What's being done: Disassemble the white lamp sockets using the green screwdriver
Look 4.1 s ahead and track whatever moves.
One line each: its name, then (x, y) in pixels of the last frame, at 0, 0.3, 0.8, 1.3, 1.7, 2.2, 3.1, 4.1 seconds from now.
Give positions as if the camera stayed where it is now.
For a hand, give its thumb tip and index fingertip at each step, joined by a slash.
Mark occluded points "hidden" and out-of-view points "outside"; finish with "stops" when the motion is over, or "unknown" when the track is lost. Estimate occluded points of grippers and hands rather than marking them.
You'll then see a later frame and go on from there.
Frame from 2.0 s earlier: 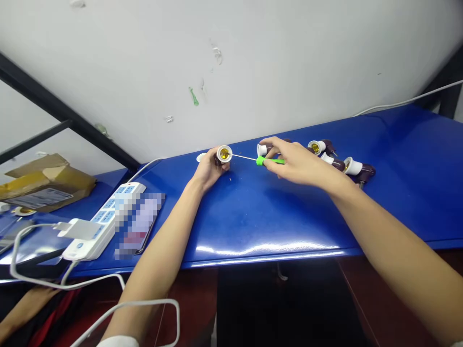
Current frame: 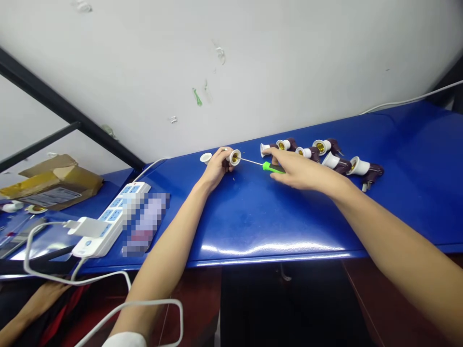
right hand: (270, 172)/(261, 154) (269, 169)/(261, 154) (270, 169)/(263, 152) (272, 162)/(265, 148) (267, 168)/(263, 151) (269, 166)/(261, 151) stops

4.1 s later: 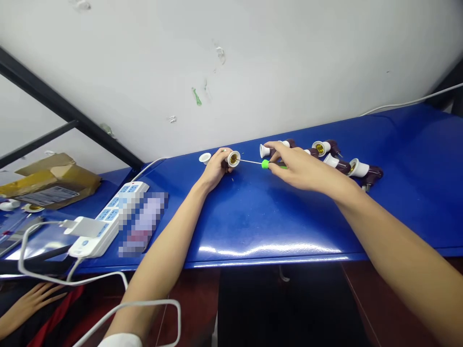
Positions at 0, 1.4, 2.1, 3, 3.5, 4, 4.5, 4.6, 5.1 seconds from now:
right hand: (271, 165)/(262, 147) (268, 168)/(263, 156) (263, 168)/(259, 161) (265, 165)/(258, 163) (268, 164)/(269, 174) (268, 166)/(269, 168) stops

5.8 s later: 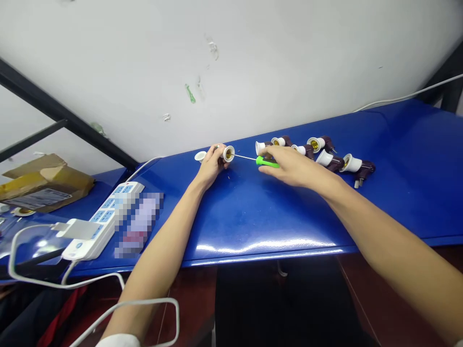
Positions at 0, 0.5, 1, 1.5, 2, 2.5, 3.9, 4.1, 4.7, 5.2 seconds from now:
green and black screwdriver: (260, 161) (257, 156) (256, 157) (260, 158) (261, 161) (259, 158) (257, 155) (258, 158) (254, 151) (256, 154)
right hand: (262, 166)/(258, 163) (261, 157)/(254, 160) (261, 157)/(254, 160) (272, 168)/(262, 158) (266, 170)/(265, 163) (263, 152)/(270, 170) (264, 155)/(266, 162) (264, 163)/(264, 160) (264, 154)/(265, 155) (263, 158)/(265, 160)

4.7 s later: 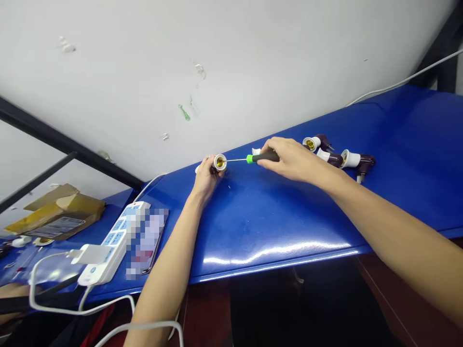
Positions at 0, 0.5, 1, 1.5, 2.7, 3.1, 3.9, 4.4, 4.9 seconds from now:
green and black screwdriver: (250, 159) (253, 161) (256, 165) (257, 167) (258, 166) (258, 168) (260, 165) (259, 165) (261, 141)
right hand: (261, 160)/(262, 160) (261, 164)/(263, 166) (261, 168)/(265, 171) (263, 171)/(262, 172) (262, 172)/(261, 176) (264, 174)/(259, 173) (265, 169)/(262, 174) (265, 169)/(259, 173) (256, 160)/(263, 158)

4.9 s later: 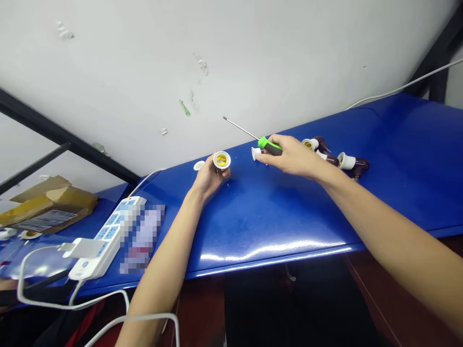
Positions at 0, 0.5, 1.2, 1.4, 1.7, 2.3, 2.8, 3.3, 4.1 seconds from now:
green and black screwdriver: (260, 141) (250, 146) (252, 146) (254, 144) (263, 139) (261, 156) (260, 159) (259, 162) (257, 162)
white lamp socket shell: (221, 160) (237, 169) (238, 170) (237, 165) (220, 159) (221, 159) (224, 159) stops
dark maroon socket plug base: (218, 170) (232, 175) (235, 177) (233, 174) (219, 169) (219, 169) (222, 169) (219, 166) (218, 166)
left hand: (222, 149)/(222, 162) (238, 152)/(244, 170) (244, 159)/(245, 167) (240, 155)/(240, 162) (222, 148)/(223, 158) (221, 148)/(223, 157) (225, 152)/(225, 158) (221, 148)/(222, 158) (223, 148)/(220, 159)
right hand: (255, 160)/(262, 158) (235, 172)/(250, 162) (236, 170)/(253, 162) (241, 161)/(257, 157) (260, 149)/(262, 141) (262, 159)/(260, 159) (265, 162)/(256, 158) (260, 163)/(263, 167) (262, 166)/(265, 173)

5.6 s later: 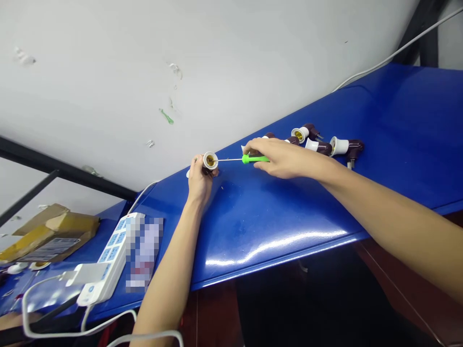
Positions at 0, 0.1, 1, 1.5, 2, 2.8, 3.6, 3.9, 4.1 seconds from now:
green and black screwdriver: (246, 159) (245, 159) (243, 160) (259, 147) (258, 145) (228, 98) (209, 149) stops
white lamp socket shell: (210, 160) (209, 161) (212, 162) (225, 179) (225, 180) (225, 177) (232, 178) stops
dark maroon socket plug base: (206, 170) (206, 170) (207, 171) (215, 173) (203, 171) (213, 177) (222, 177) stops
left hand: (204, 150)/(206, 163) (203, 149)/(205, 163) (207, 153)/(208, 165) (222, 164)/(222, 166) (202, 155)/(210, 163) (228, 182)/(226, 177) (235, 183)/(234, 174) stops
right hand: (257, 162)/(244, 159) (256, 161)/(243, 157) (251, 163)/(242, 165) (264, 154)/(265, 156) (262, 154)/(262, 154) (227, 88)/(244, 63) (188, 144)/(189, 127) (183, 147)/(190, 127) (186, 146)/(189, 128)

